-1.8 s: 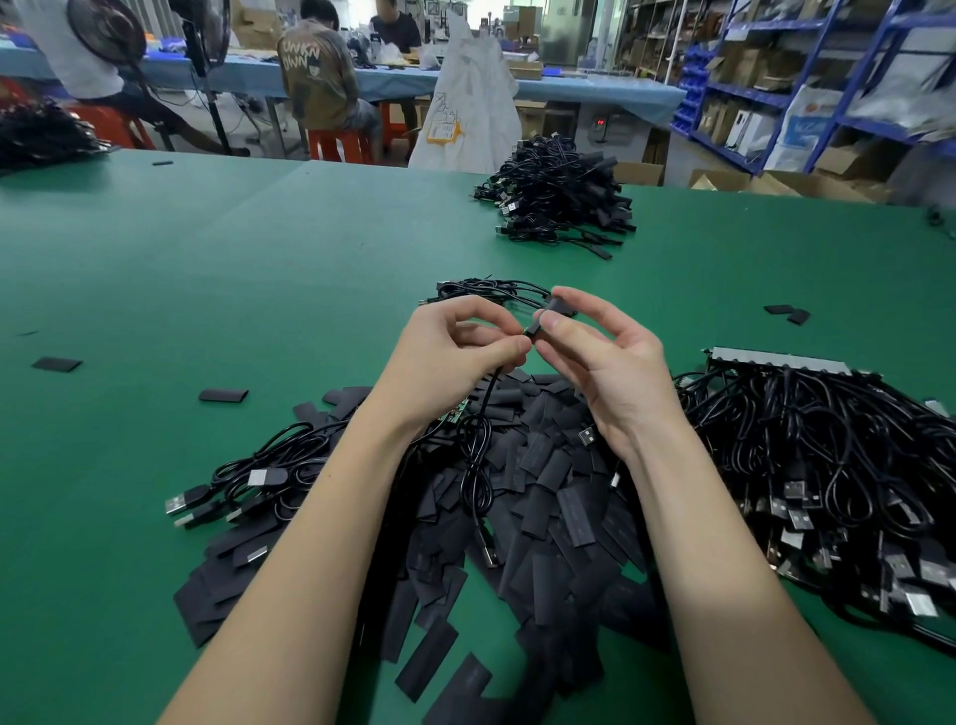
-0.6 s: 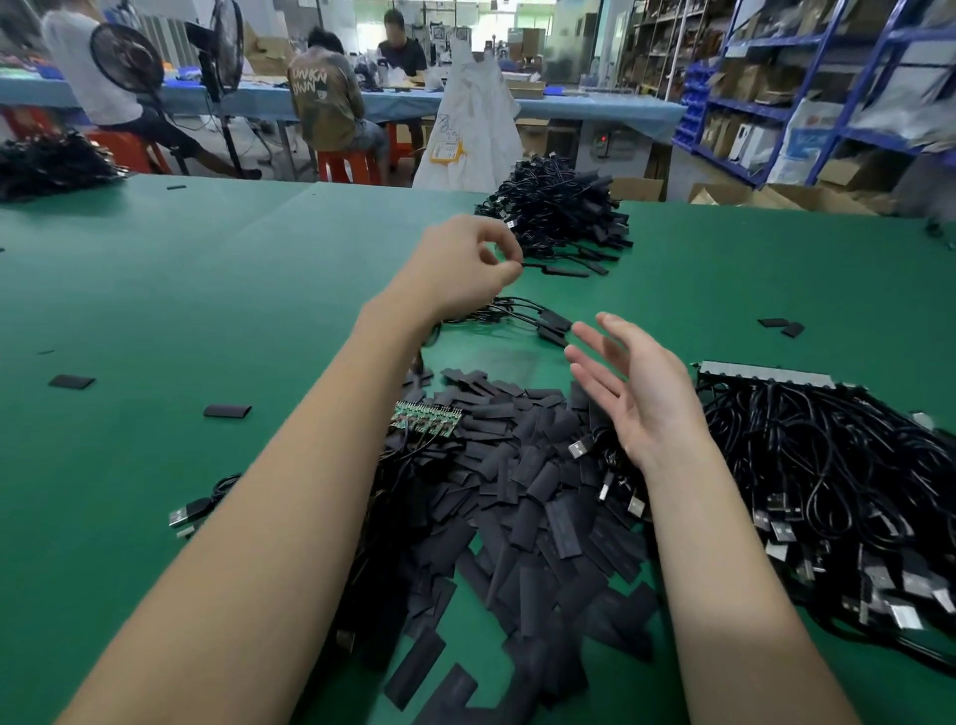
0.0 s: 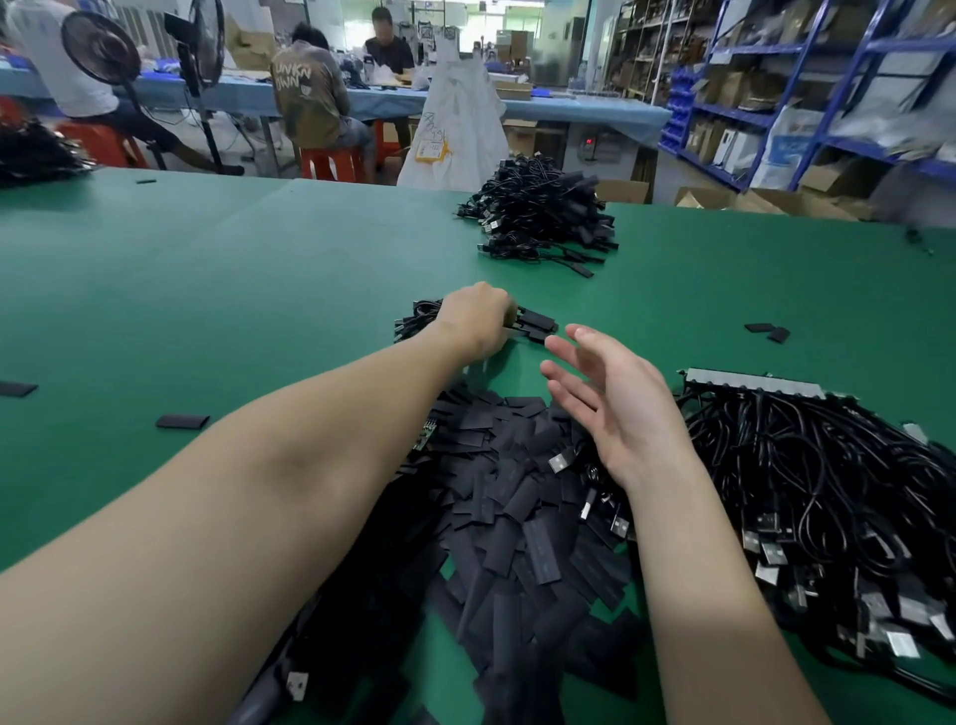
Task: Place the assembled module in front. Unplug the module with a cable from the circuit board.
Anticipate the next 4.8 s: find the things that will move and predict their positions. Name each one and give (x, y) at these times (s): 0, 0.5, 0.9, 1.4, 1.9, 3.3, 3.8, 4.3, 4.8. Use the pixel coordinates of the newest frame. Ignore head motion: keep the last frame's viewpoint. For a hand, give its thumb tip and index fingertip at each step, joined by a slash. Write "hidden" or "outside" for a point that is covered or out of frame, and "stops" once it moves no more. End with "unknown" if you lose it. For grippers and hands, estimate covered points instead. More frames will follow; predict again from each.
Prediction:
black USB cable with module: (426, 320) (448, 323) (448, 323) (448, 323) (448, 323) hidden hidden hidden hidden
black USB cable with module: hidden hidden hidden (350, 533) (361, 511) (363, 533) (363, 530) (360, 534) (358, 537)
flat black casing: hidden hidden hidden hidden hidden hidden (502, 542) (529, 375) (523, 373)
green circuit board strip with cables: (424, 435) (424, 435) (424, 435) (400, 438) (399, 420) (403, 442) stops
left hand: (499, 324)/(510, 317) (441, 368)/(451, 378) (418, 371)/(435, 379) (439, 348)/(419, 408) (424, 304)/(422, 389) (504, 383)/(496, 372) (481, 386)/(474, 377) (492, 388)/(480, 376) (500, 389)/(489, 375)
right hand: (575, 329)/(562, 328) (563, 337)/(549, 335) (425, 422)/(430, 431) (409, 419)/(415, 402) (409, 395)/(418, 395) (504, 338)/(508, 352) (503, 549)/(478, 526) (529, 392)/(536, 388) (492, 386)/(515, 373)

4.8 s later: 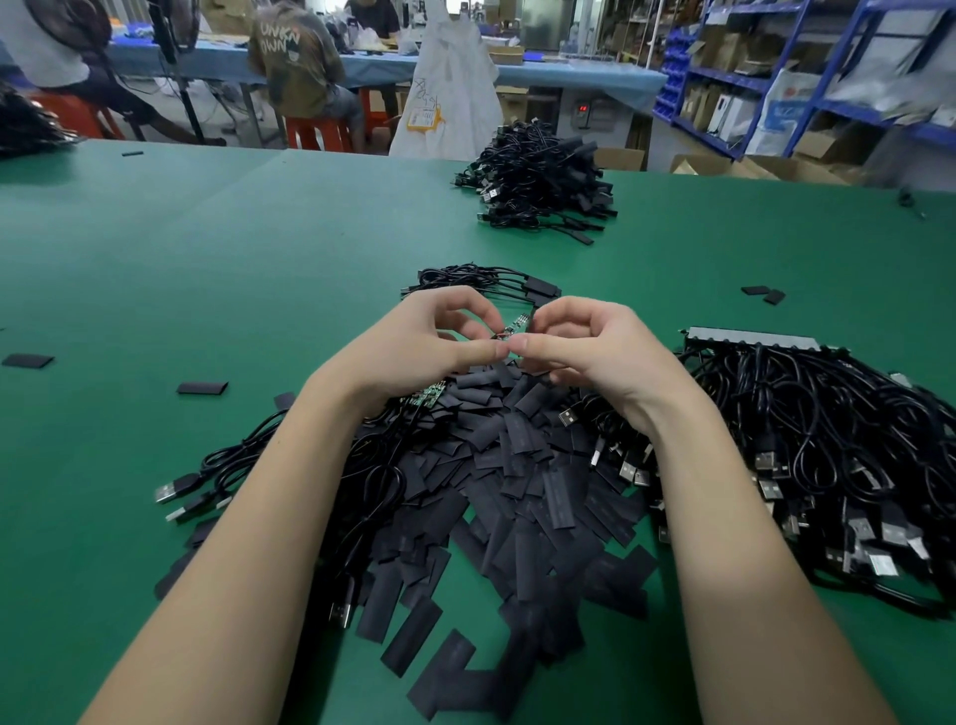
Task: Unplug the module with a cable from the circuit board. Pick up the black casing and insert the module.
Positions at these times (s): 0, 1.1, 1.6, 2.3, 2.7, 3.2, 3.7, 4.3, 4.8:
black USB cable with module: (382, 486) (382, 484) (375, 472) (383, 469) (384, 467) (387, 466) (384, 458) (368, 454) (432, 291)
flat black casing: (535, 329) (563, 294) (555, 293) (539, 293) (531, 297) (526, 301) (529, 305) (520, 246) (543, 303)
left hand: (512, 346)/(501, 333) (510, 336)/(512, 325) (512, 326)/(511, 321) (515, 322)/(510, 315) (507, 320)/(499, 312) (513, 314)/(505, 311) (511, 325)/(506, 321) (482, 246)/(488, 251) (516, 297)/(517, 303)
right hand: (505, 342)/(526, 330) (551, 300)/(550, 288) (545, 297)/(541, 290) (522, 297)/(531, 298) (530, 288)/(530, 287) (528, 292)/(529, 283) (535, 297)/(538, 288) (589, 278)/(586, 283) (590, 286)/(581, 287)

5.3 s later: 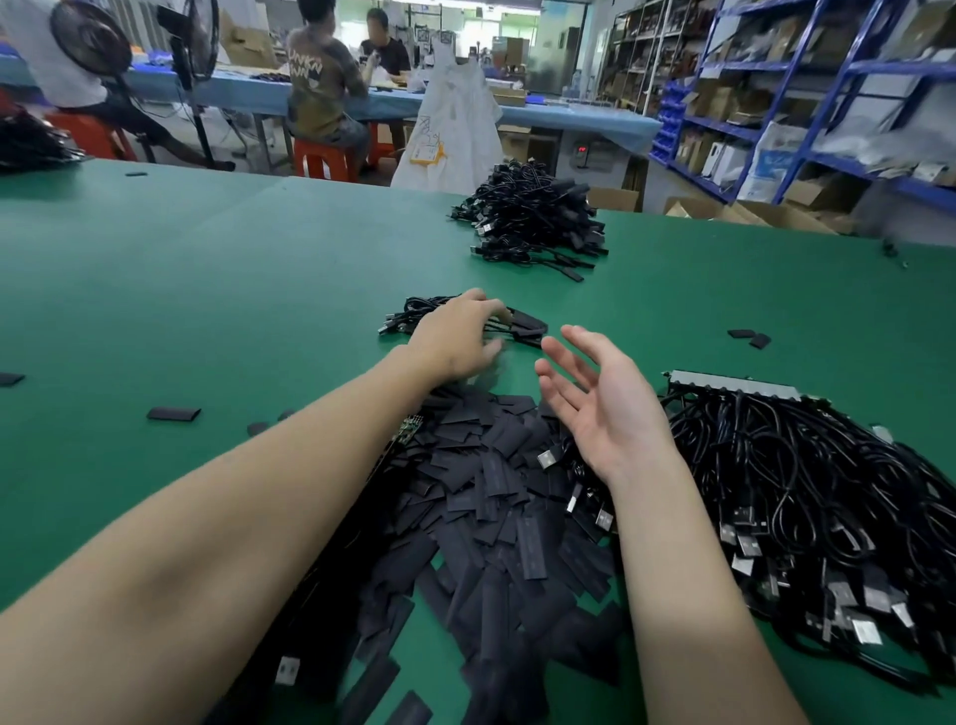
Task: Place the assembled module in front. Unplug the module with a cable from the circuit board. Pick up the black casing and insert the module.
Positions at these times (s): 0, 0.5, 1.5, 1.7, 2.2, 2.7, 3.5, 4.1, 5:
black USB cable with module: (418, 318) (443, 324) hidden hidden hidden hidden hidden hidden hidden
black USB cable with module: hidden (341, 536) (342, 525) (344, 525) (339, 528) (399, 493) (376, 483) (377, 482) (398, 474)
flat black casing: hidden hidden hidden hidden hidden hidden (451, 436) (463, 431) (531, 326)
green circuit board strip with cables: (408, 429) (408, 429) (384, 410) (387, 408) (383, 405) (385, 424) stops
left hand: (502, 339)/(506, 322) (422, 346)/(421, 369) (399, 281)/(372, 370) (398, 277)/(385, 367) (406, 275)/(379, 358) (426, 318)/(421, 340) (427, 359)/(418, 348) (432, 363)/(423, 352) (490, 379)/(488, 365)
right hand: (564, 329)/(556, 330) (451, 378)/(448, 393) (396, 385)/(407, 377) (397, 385)/(407, 383) (396, 381)/(400, 380) (455, 350)/(468, 351) (441, 441)/(441, 434) (461, 444)/(453, 429) (528, 333)/(526, 322)

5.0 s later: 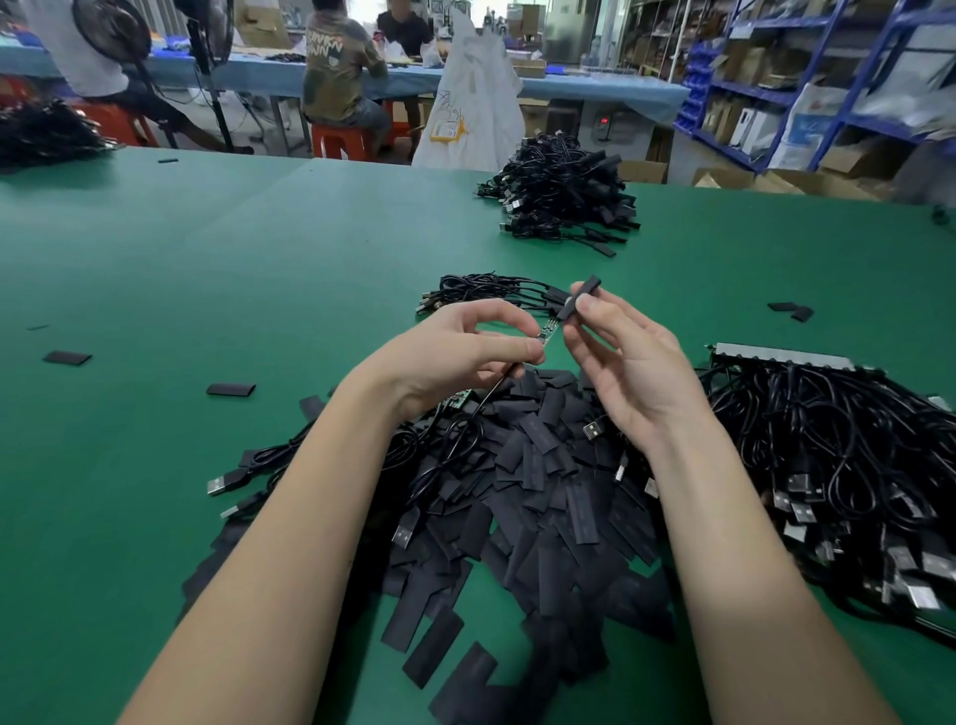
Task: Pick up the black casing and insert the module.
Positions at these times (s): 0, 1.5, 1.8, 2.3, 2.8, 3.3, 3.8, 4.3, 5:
black USB cable with module: (456, 441) (440, 424) (438, 427) (438, 428) (438, 435) (449, 424) stops
left hand: (539, 351)/(537, 337) (537, 339)/(529, 333) (541, 335)/(539, 329) (540, 327)/(543, 323) (538, 327)/(546, 322) (543, 328)/(533, 317) (548, 328)/(538, 324) (543, 327)/(539, 324) (540, 324)/(535, 326)
right hand: (576, 304)/(574, 294) (568, 312)/(566, 306) (570, 310)/(568, 301) (571, 308)/(565, 302) (572, 314)/(570, 301) (568, 312)/(567, 303) (566, 300)/(578, 271) (566, 300)/(576, 276) (555, 302)/(565, 279)

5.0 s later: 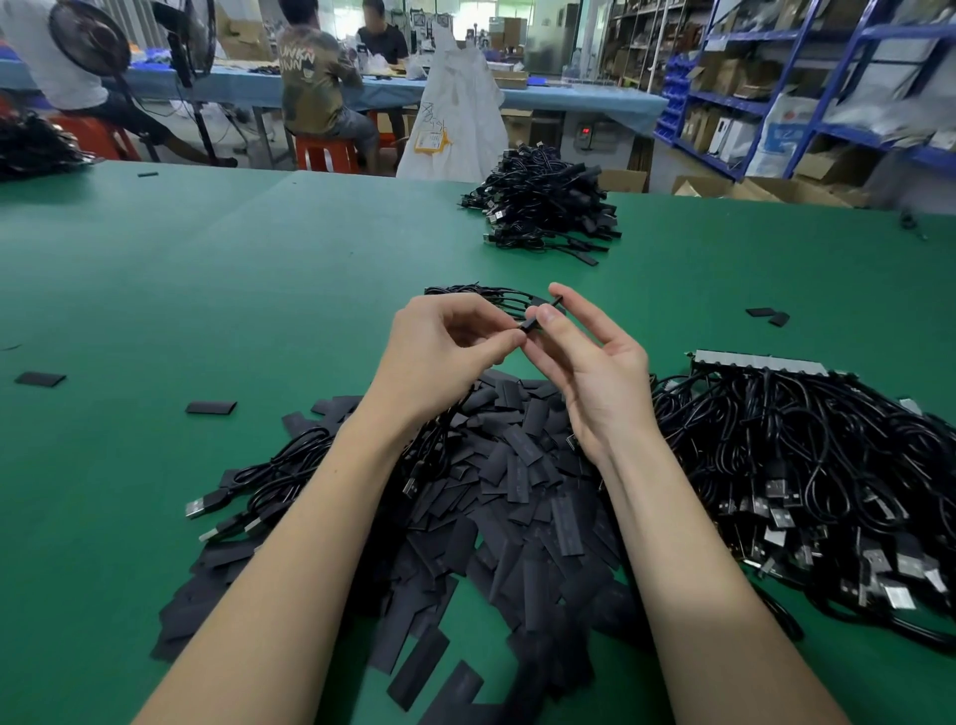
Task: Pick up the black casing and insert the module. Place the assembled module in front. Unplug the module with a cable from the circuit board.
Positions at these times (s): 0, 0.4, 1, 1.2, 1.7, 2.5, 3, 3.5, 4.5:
black USB cable with module: (430, 445) (435, 443) (467, 313) (440, 303) (464, 311) (464, 311) (464, 311) (464, 311) hidden
black USB cable with module: hidden hidden hidden hidden hidden (404, 448) (405, 454) (405, 455) (418, 425)
green circuit board strip with cables: hidden hidden (439, 406) (439, 406) (439, 406) (456, 365) (457, 367) (455, 369) (383, 332)
left hand: (522, 336)/(517, 337) (524, 332)/(514, 338) (524, 288)/(529, 287) (533, 313)/(536, 304) (448, 300)/(448, 318) (466, 367)/(469, 357) (470, 367)/(485, 365) (468, 364)/(485, 363) (418, 328)/(408, 321)
right hand: (536, 314)/(546, 291) (544, 306)/(551, 289) (623, 301)/(603, 301) (609, 304)/(592, 305) (481, 365)/(480, 368) (466, 375)/(478, 361) (472, 372)/(474, 362) (473, 373)/(478, 364) (519, 324)/(520, 311)

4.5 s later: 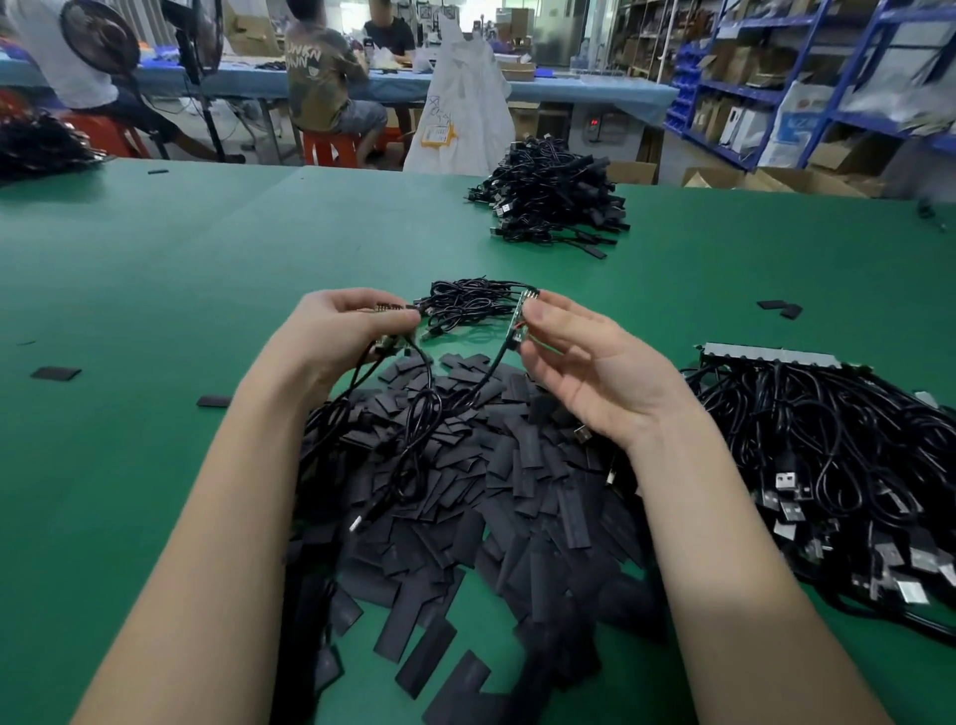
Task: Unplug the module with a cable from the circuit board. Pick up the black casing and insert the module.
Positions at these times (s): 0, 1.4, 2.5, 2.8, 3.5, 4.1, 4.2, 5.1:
black USB cable with module: (423, 419) (356, 407) (397, 445) (404, 447) (403, 443) (397, 439) (396, 437) (407, 440)
flat black casing: hidden (510, 396) (553, 331) (555, 323) (563, 317) stops
green circuit board strip with cables: (388, 326) (423, 383) hidden hidden hidden hidden hidden hidden
left hand: (423, 322)/(413, 315) (442, 285)/(468, 292) (506, 339)/(502, 340) (516, 337)/(507, 345) (529, 342)/(527, 333) (523, 354)/(511, 337) (515, 355)/(507, 344) (524, 341)/(524, 334)
right hand: (524, 317)/(525, 304) (493, 402)/(483, 383) (545, 333)/(547, 321) (548, 327)/(548, 320) (566, 321)/(554, 308) stops

